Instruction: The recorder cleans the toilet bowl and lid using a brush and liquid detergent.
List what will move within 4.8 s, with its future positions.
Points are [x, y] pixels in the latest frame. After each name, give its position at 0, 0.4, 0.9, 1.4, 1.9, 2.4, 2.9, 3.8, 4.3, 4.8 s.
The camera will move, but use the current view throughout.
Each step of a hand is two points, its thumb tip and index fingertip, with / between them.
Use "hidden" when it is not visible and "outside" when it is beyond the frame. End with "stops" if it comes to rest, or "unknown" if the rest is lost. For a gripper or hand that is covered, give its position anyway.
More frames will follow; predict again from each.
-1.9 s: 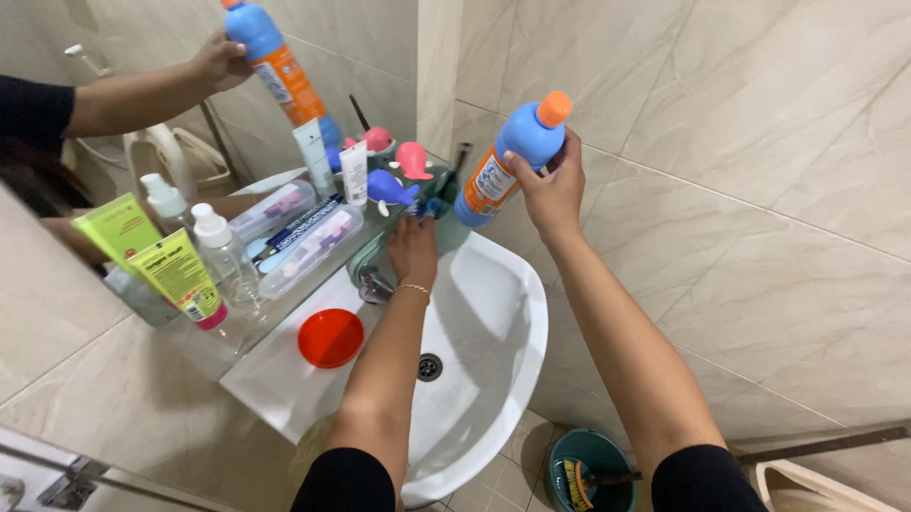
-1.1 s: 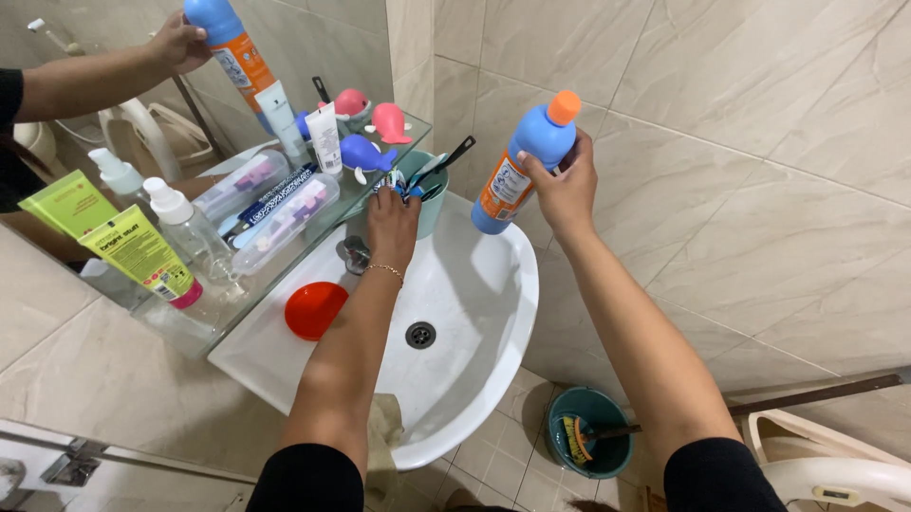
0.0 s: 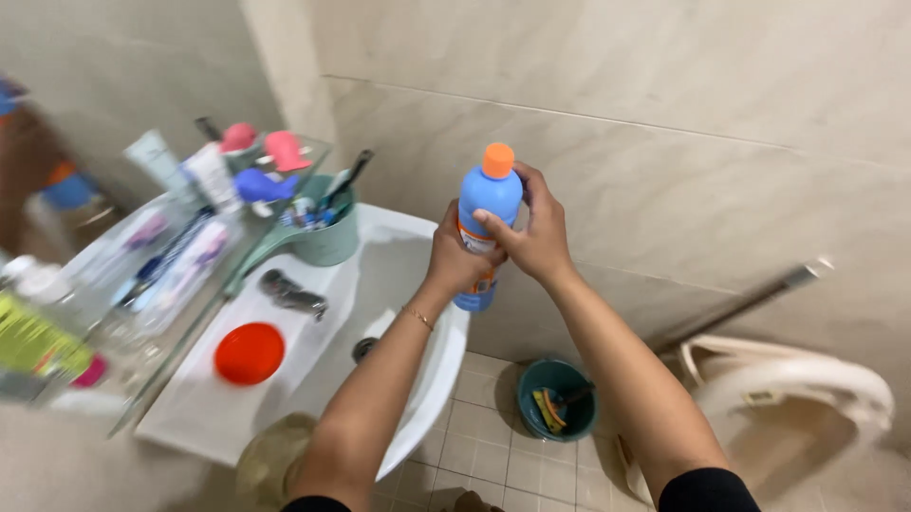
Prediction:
blue detergent bottle with orange label: [484, 230] [692, 311] outside outside outside outside outside outside outside outside
orange bottle cap: [497, 159] [776, 281] outside outside outside outside outside hidden hidden hidden
left hand: [509, 248]/[484, 209] [692, 345]/[673, 279] outside outside outside outside outside outside outside outside
right hand: [477, 213]/[509, 164] [747, 257]/[782, 280] outside outside outside outside outside outside outside outside

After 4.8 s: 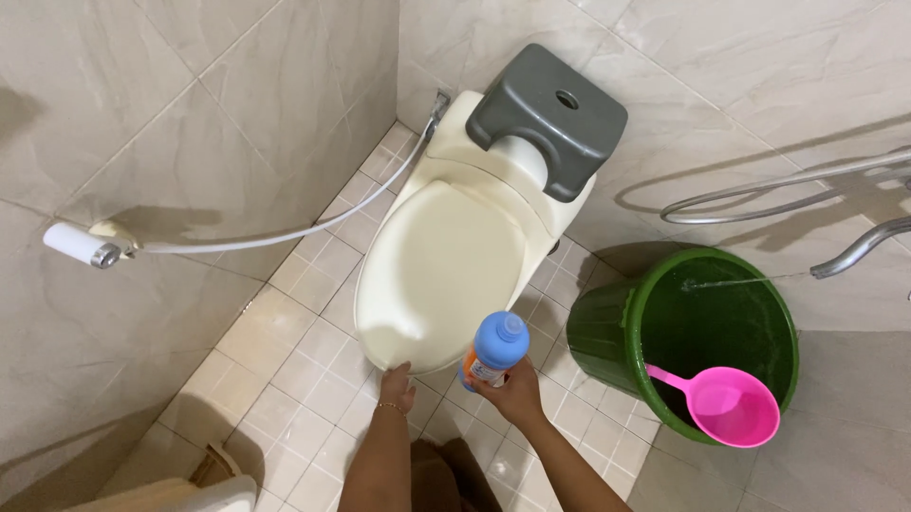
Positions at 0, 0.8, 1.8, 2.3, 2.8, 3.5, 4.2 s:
blue detergent bottle with orange label: [494, 353] [507, 377] [589, 302] [547, 358] [507, 429] [435, 453] [464, 488]
cream toilet lid: [440, 274] [448, 271] [487, 205] [488, 262] stops
left hand: [411, 362]/[397, 365] [392, 335]/[380, 339] [509, 206]/[511, 157] [464, 313]/[468, 282] [445, 397]/[450, 379] [430, 437]/[423, 420] [454, 474]/[458, 468]
right hand: [466, 382]/[485, 352] [481, 406]/[501, 378] [549, 327]/[577, 310] [518, 392]/[547, 358] [484, 471]/[508, 433] [423, 478]/[442, 463] [453, 492]/[458, 497]

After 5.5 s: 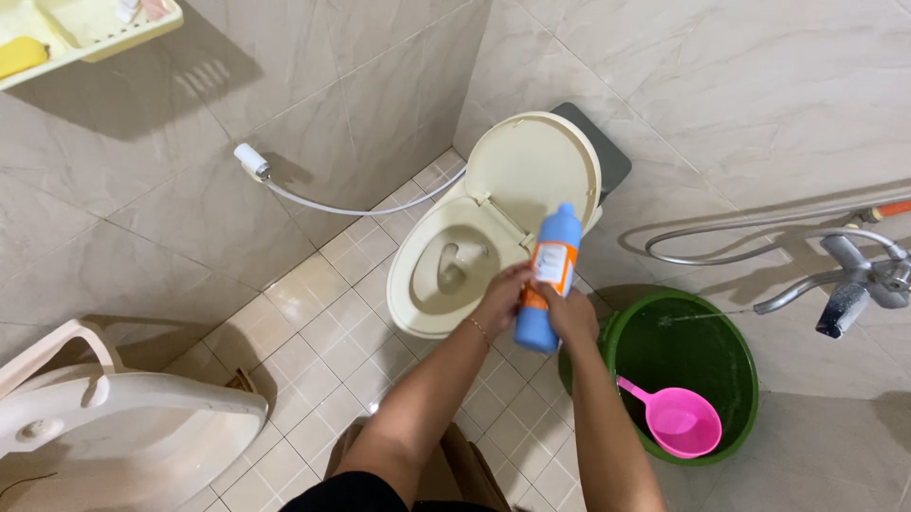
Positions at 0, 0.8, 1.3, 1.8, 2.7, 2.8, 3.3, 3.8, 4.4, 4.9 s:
blue detergent bottle with orange label: [549, 277] [469, 317] [419, 358] [431, 351] [473, 390] [478, 381] [496, 348] [503, 338] [514, 339] [533, 318]
cream toilet seat ring: [453, 267] [453, 267] [453, 267] [453, 267] [453, 267] [453, 267] [453, 267] [458, 254] [476, 237] [492, 165]
left hand: [535, 270]/[538, 263] [452, 313]/[453, 307] [400, 354]/[407, 359] [411, 343]/[414, 343] [456, 375]/[453, 378] [458, 367]/[456, 369] [465, 339]/[464, 329] [422, 339]/[431, 306] [466, 281]/[469, 273] [533, 158]/[490, 107]
right hand: [538, 281]/[557, 292] [462, 320]/[483, 341] [408, 364]/[430, 373] [419, 354]/[431, 367] [468, 384]/[473, 396] [471, 374]/[474, 387] [486, 366]/[501, 356] [493, 359]/[505, 342] [499, 359]/[513, 344] [515, 335]/[531, 322]

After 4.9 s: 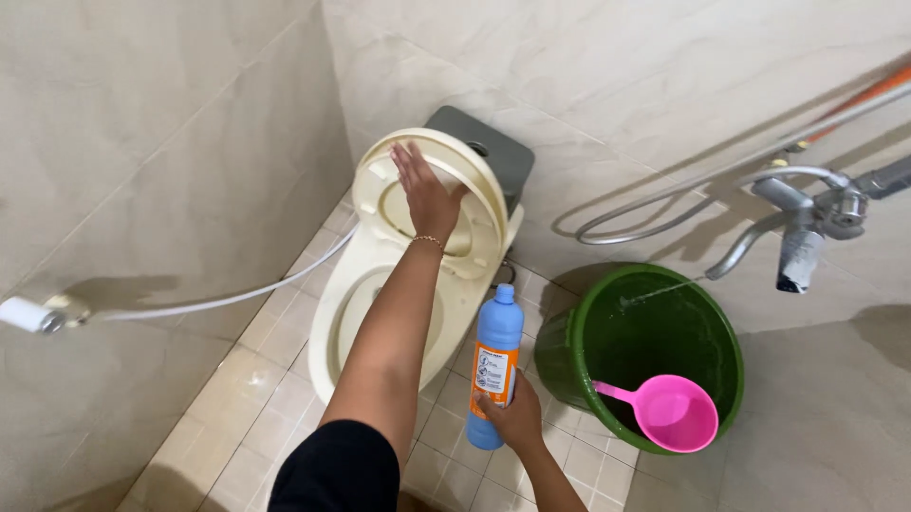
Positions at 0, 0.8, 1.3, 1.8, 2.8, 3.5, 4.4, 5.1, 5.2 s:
blue detergent bottle with orange label: [494, 368] [498, 363] [419, 385] [473, 359] [451, 398] [421, 421] [407, 511] [445, 459] [452, 489]
cream toilet seat ring: [424, 203] [363, 416] stops
left hand: [468, 190]/[410, 142] [487, 335]/[493, 335] [399, 373]/[415, 370] [457, 339]/[466, 339] [434, 385]/[440, 381] [402, 426]/[407, 416] [392, 506]/[388, 500] [432, 465]/[429, 451] [438, 488]/[439, 473]
right hand: [476, 393]/[493, 372] [483, 381]/[504, 370] [408, 390]/[422, 389] [459, 366]/[462, 367] [445, 402]/[457, 408] [410, 433]/[430, 440] outside [434, 468]/[454, 469] [437, 498]/[454, 497]

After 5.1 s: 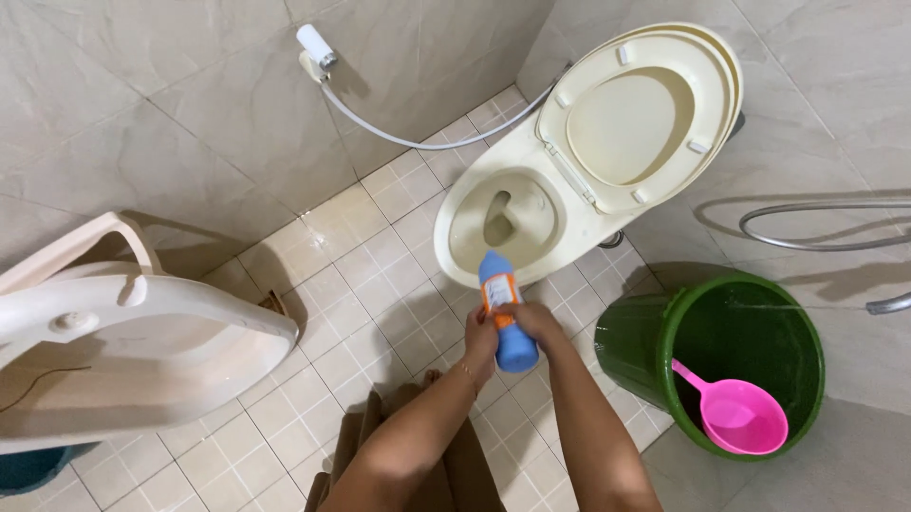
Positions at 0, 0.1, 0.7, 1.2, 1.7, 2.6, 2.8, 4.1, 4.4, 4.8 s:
blue detergent bottle with orange label: [505, 310] [502, 334] [504, 329] [529, 344] [530, 334] [580, 306] [593, 300] [500, 367] [505, 348] [493, 347]
left hand: [492, 311]/[490, 302] [490, 331]/[491, 323] [488, 332]/[480, 327] [523, 339]/[519, 324] [518, 327]/[521, 319] [551, 317]/[553, 305] [566, 316]/[568, 307] [488, 351]/[493, 351] [485, 339]/[491, 336] [489, 326]/[489, 335]
right hand: [499, 309]/[510, 320] [494, 332]/[503, 340] [493, 330]/[509, 332] [523, 333]/[512, 336] [527, 322]/[516, 326] [576, 302]/[574, 312] [589, 295]/[590, 307] [490, 361]/[493, 363] [495, 348]/[495, 351] [489, 356]/[494, 360]

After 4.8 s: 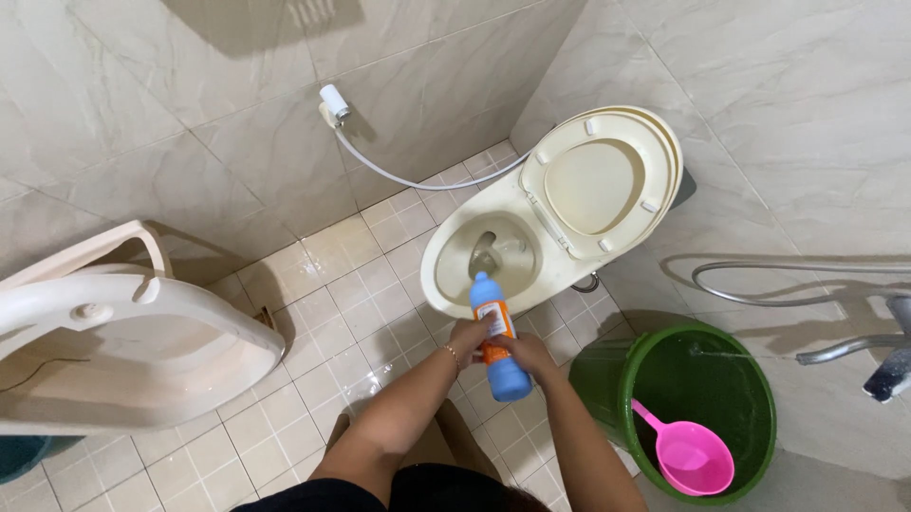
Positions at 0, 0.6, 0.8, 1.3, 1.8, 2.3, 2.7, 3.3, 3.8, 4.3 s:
blue detergent bottle with orange label: [497, 336] [546, 281] [560, 283] [559, 288] [565, 302] [554, 289] [453, 277] [327, 321] [329, 253] [415, 246]
orange bottle cap: hidden [657, 272] [633, 267] [628, 278] [651, 316] [624, 285] [526, 232] [331, 288] [331, 217] [441, 225]
left hand: [494, 315]/[493, 326] [561, 310]/[548, 257] [559, 318]/[557, 266] [556, 322]/[561, 268] [546, 340]/[568, 287] [544, 327]/[560, 266] [479, 297]/[456, 244] [382, 328]/[333, 262] [378, 259]/[311, 222] [456, 259]/[402, 208]
right hand: [493, 342]/[497, 349] [683, 287]/[677, 233] [688, 270]/[633, 209] [632, 291]/[630, 253] [665, 317]/[671, 277] [622, 305]/[649, 310] [506, 227]/[538, 243] [303, 303]/[346, 272] [302, 231]/[349, 202] [413, 250]/[439, 207]

